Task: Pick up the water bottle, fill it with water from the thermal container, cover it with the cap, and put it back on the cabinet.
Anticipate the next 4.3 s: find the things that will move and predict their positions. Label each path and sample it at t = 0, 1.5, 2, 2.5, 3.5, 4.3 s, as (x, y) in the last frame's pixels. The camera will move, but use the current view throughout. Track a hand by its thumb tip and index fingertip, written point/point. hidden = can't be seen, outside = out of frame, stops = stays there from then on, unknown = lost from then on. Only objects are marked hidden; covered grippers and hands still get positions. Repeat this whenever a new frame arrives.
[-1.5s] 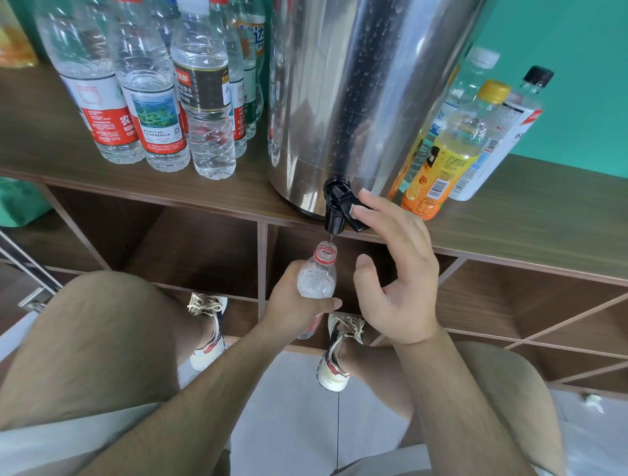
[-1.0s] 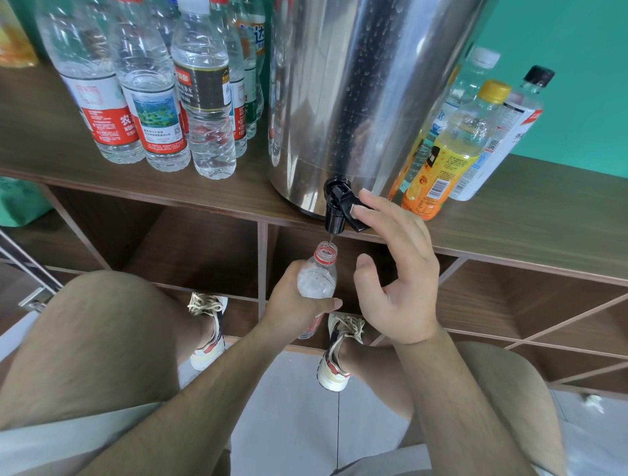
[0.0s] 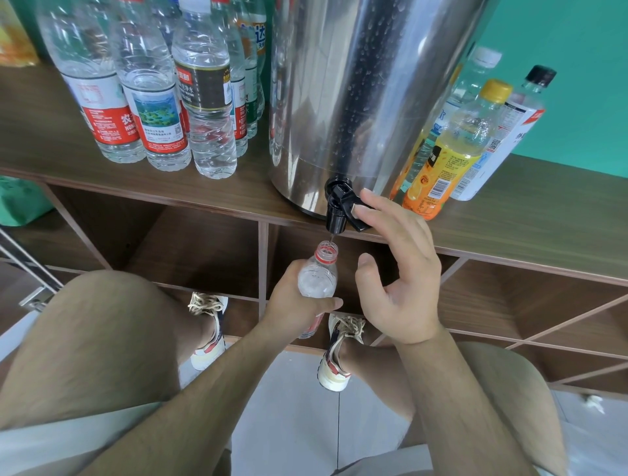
clear water bottle with red and white label: (316, 286) (316, 287) (315, 285) (317, 276) (320, 275) (336, 311)
red bottle cap: hidden hidden hidden hidden (391, 216) (384, 267)
black tap lever: (352, 209) (352, 209) (352, 209) (352, 205) (349, 174) (349, 174)
left hand: (343, 298)/(318, 264) (342, 296)/(319, 267) (341, 298)/(317, 264) (340, 291)/(318, 258) (346, 288)/(323, 250) (361, 331)/(347, 289)
right hand: (370, 254)/(361, 210) (372, 254)/(362, 209) (371, 253)/(362, 210) (381, 212)/(355, 197) (389, 222)/(398, 207) (377, 282)/(377, 250)

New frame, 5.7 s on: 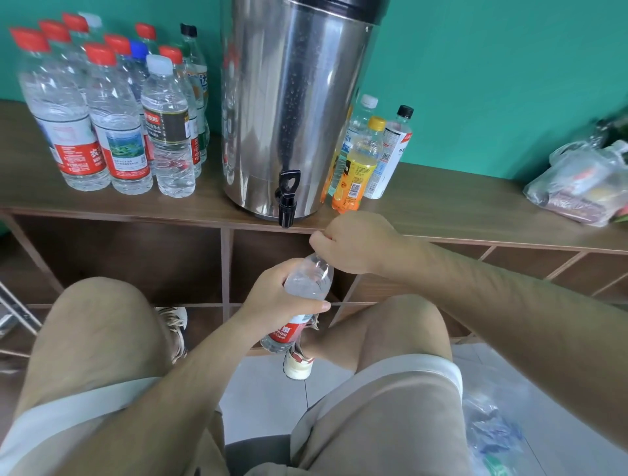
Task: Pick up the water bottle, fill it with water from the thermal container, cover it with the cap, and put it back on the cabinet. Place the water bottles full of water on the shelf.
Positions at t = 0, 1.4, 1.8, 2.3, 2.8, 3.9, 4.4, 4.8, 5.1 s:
clear water bottle with red and white label: (298, 303) (428, 175) (416, 175) (409, 171) (454, 130) hidden hidden hidden hidden
red bottle cap: hidden (466, 105) (448, 119) (435, 122) (506, 30) hidden hidden hidden hidden
yellow-capped bottle with orange label: (359, 168) (359, 168) (360, 162) (358, 169) (354, 137) hidden hidden hidden hidden
left hand: (327, 300)/(317, 268) (446, 180)/(418, 156) (384, 173)/(359, 149) (376, 183)/(352, 166) (378, 151)/(359, 125) unknown
right hand: (313, 228)/(346, 253) (377, 217)/(395, 186) (377, 195)/(401, 191) (375, 194)/(397, 186) (387, 169)/(417, 140) unknown

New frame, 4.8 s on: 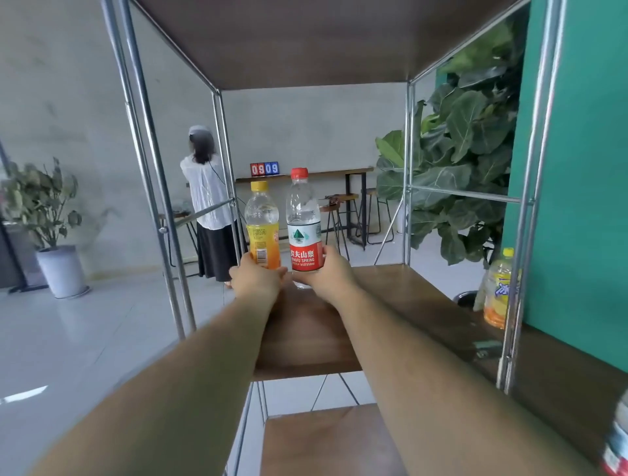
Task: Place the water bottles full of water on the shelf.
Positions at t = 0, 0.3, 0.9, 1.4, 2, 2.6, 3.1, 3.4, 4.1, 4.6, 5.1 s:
white-capped bottle with blue label: hidden hidden hidden hidden hidden hidden hidden hidden (351, 247) (354, 227) (352, 221)
black-capped bottle with white label: hidden hidden hidden hidden hidden hidden hidden hidden (411, 245) (394, 229) (388, 225)
left hand: (287, 267)/(260, 258) (282, 265)/(255, 262) (431, 281)/(430, 270) unknown
right hand: (291, 277)/(315, 250) (289, 273)/(312, 253) (445, 282)/(437, 263) unknown

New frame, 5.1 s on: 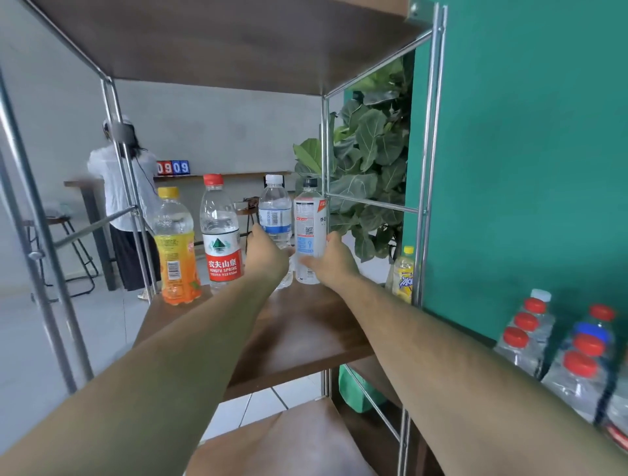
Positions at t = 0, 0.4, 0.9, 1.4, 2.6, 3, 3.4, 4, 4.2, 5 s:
red-capped bottle with landscape label: (573, 388) (573, 388) (573, 388) (573, 388) (487, 387) (221, 274) (188, 270) (169, 251) (171, 248) (170, 258)
white-capped bottle with dark label: outside outside outside outside (584, 367) (302, 243) (250, 258) (234, 251) stops
left hand: (292, 250)/(266, 232) (309, 254)/(296, 232) (509, 402)/(499, 359) (600, 432)/(557, 363) (528, 351)/(476, 292) (267, 229)/(216, 177) (224, 244)/(154, 188) (205, 304)/(168, 291) (206, 299)/(172, 290) (464, 345)/(454, 314)
right hand: (302, 258)/(322, 242) (332, 252)/(336, 240) (546, 410)/(547, 374) (615, 472)/outside (540, 391)/(582, 376) (269, 262)/(308, 239) (221, 272)/(253, 257) (226, 306)/(248, 282) (227, 306)/(246, 278) (484, 340)/(477, 321)

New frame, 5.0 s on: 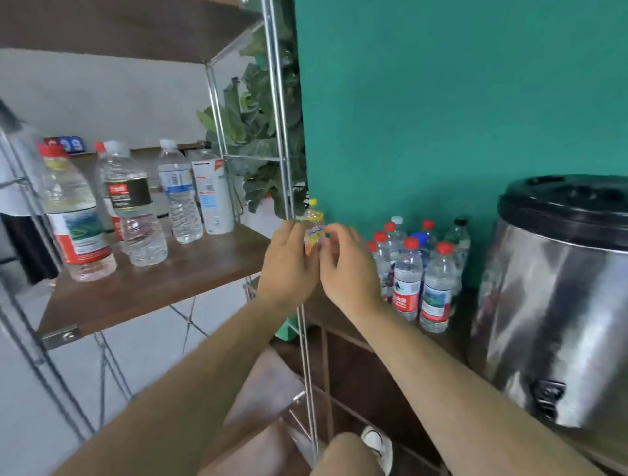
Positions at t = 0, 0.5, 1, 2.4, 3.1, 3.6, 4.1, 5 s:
red-capped bottle with red and white label: (369, 276) (369, 276) (374, 278) (186, 197) (182, 192) (178, 178) stops
red-capped bottle with landscape label: (439, 289) (439, 289) (435, 274) (229, 191) stops
red-capped bottle with red and white label: (381, 263) (381, 263) (381, 263) (381, 263) (381, 263) (381, 263) (381, 263) (357, 257)
red-capped bottle with red and white label: (407, 280) (407, 280) (407, 280) (407, 280) (407, 280) (407, 280) (407, 280) (405, 261)
left hand: (315, 245)/(311, 228) (389, 283)/(363, 254) (389, 287)/(366, 277) (216, 219)/(165, 191) (208, 217)/(170, 202) (282, 250)/(277, 232) (388, 272)/(383, 251) (372, 266)/(355, 248)
right hand: (326, 239)/(325, 229) (429, 290)/(456, 279) (424, 297)/(451, 294) (214, 217)/(236, 200) (223, 226)/(235, 208) (292, 245)/(297, 223) (397, 277)/(413, 263) (386, 268)/(412, 262)

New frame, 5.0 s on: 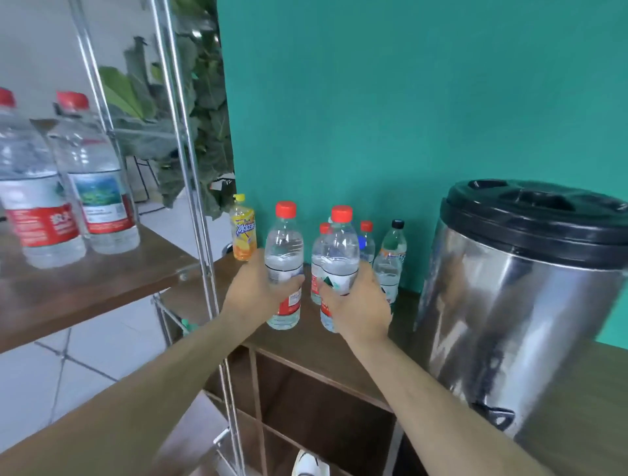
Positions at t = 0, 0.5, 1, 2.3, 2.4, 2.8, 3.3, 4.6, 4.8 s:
red-capped bottle with red and white label: (284, 266) outside outside outside stops
red-capped bottle with red and white label: (339, 269) (109, 156) outside outside stops
blue bottle with blue cap: (360, 247) (360, 247) (360, 247) (360, 247) (360, 247) (360, 247) (352, 268) outside outside
green-capped bottle with green label: (387, 275) (387, 275) (387, 275) (387, 275) (387, 275) (387, 275) (385, 272) (128, 191) (123, 190)
left hand: (302, 277)/(281, 255) (41, 168)/outside outside (249, 259)/(245, 223) (292, 267)/(285, 234) (350, 283)/(345, 262) (365, 287)/(341, 265) (90, 218)/(25, 195) (83, 228)/outside
right hand: (318, 279)/(347, 269) (38, 169)/(128, 157) outside (259, 250)/(267, 226) (308, 260)/(319, 239) (367, 283)/(393, 271) (365, 290)/(389, 285) (92, 205)/(138, 192) (92, 204)/(145, 184)

